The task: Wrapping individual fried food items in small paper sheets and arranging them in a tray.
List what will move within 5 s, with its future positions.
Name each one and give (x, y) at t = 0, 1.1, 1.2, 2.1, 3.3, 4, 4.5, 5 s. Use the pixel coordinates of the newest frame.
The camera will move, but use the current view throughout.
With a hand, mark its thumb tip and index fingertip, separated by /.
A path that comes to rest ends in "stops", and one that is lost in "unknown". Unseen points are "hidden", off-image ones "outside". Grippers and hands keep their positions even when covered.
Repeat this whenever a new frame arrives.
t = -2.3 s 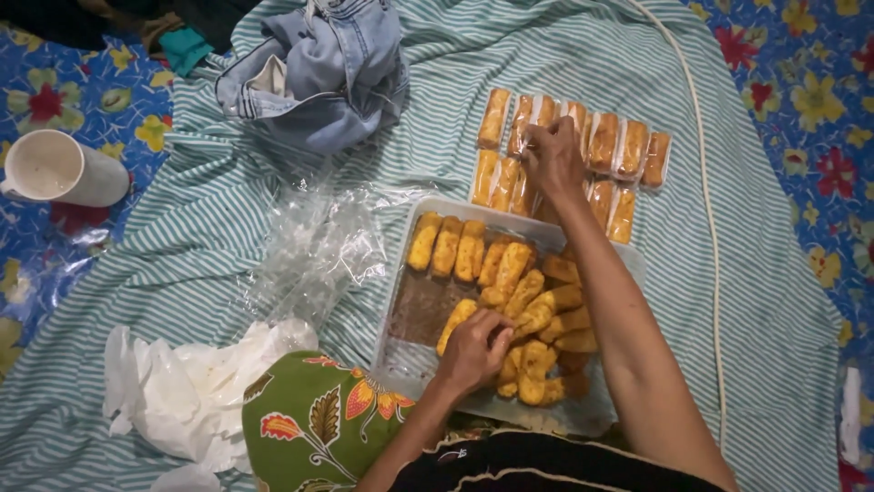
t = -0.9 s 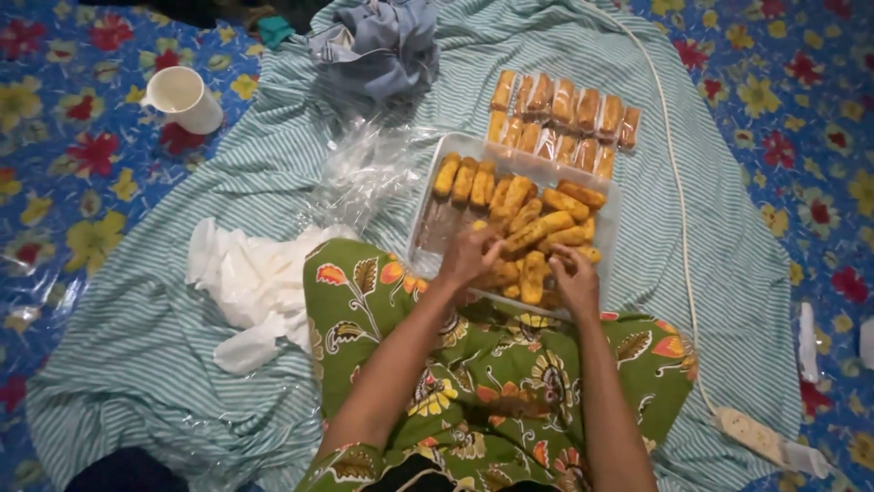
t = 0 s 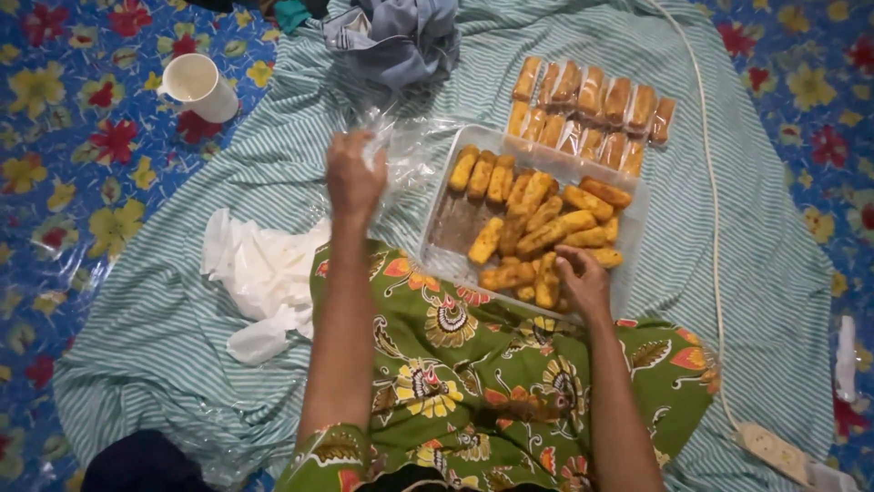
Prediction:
clear plastic wrapper: (376, 148) (543, 227) (547, 233) (541, 261) (548, 254) (547, 224) (540, 215) (545, 221)
left hand: (380, 153)/(373, 135) (518, 235)/(507, 235) (520, 241)/(510, 239) (535, 264)/(536, 248) (522, 261)/(511, 249) (529, 256)/(511, 250) stops
right hand: (559, 259)/(558, 245) (577, 246)/(593, 228) (574, 248)/(590, 230) (559, 255)/(562, 256) (585, 240)/(583, 252) (518, 286)/(524, 269) (531, 271)/(539, 252) (541, 259)/(545, 253)

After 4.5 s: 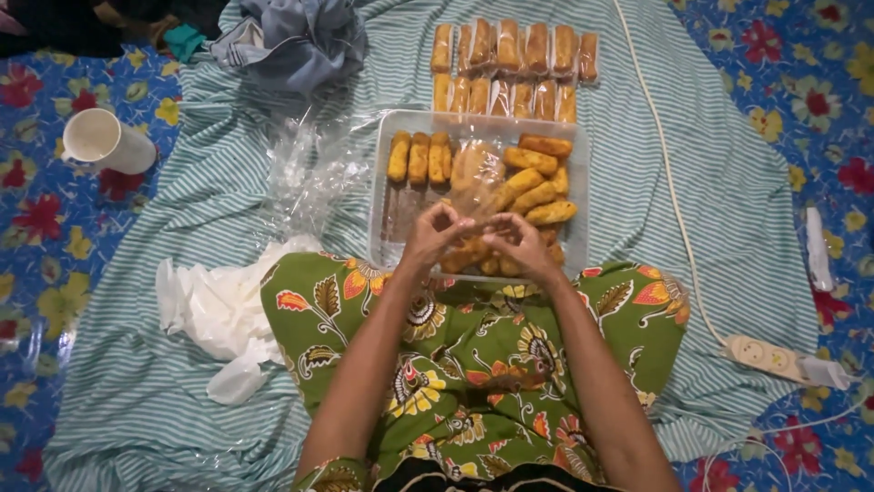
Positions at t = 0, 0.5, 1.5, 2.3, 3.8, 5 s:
clear plastic wrapper: (478, 184) (487, 188) (464, 241) (486, 232) (500, 228) (501, 226)
left hand: (473, 223)/(456, 221) (477, 227)/(461, 226) (459, 213)/(447, 204) (447, 204)/(438, 203) (459, 212)/(453, 209) (461, 217)/(457, 217)
right hand: (483, 243)/(489, 221) (493, 227)/(497, 220) (490, 260)/(483, 231) (537, 215)/(547, 193) (542, 206)/(546, 211) (560, 198)/(551, 205)

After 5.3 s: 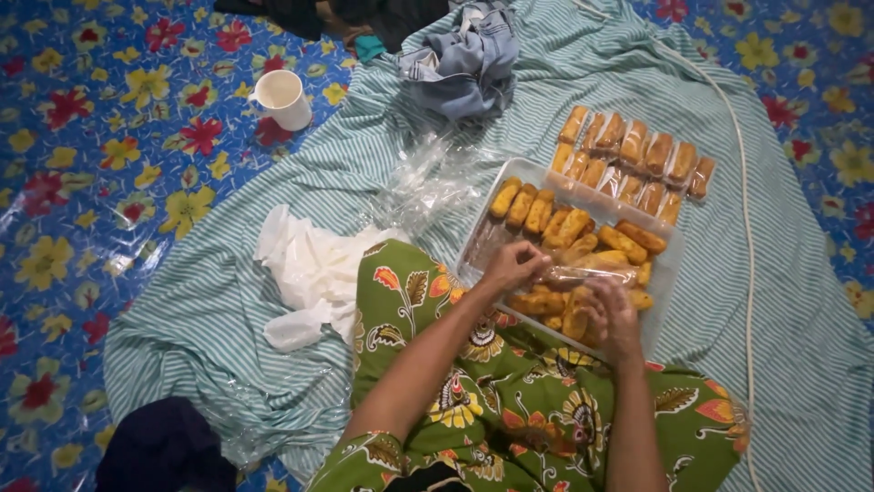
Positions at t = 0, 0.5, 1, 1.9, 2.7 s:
clear plastic wrapper: (587, 277) (590, 277) (607, 273) (603, 281) (618, 294)
left hand: (546, 259)/(540, 262) (549, 263)/(542, 265) (564, 283)/(560, 279) (562, 301)/(562, 282) (553, 283)/(556, 268)
right hand: (603, 285)/(603, 274) (603, 284)/(601, 274) (610, 276)/(614, 258) (619, 279)/(597, 262) (628, 286)/(640, 284)

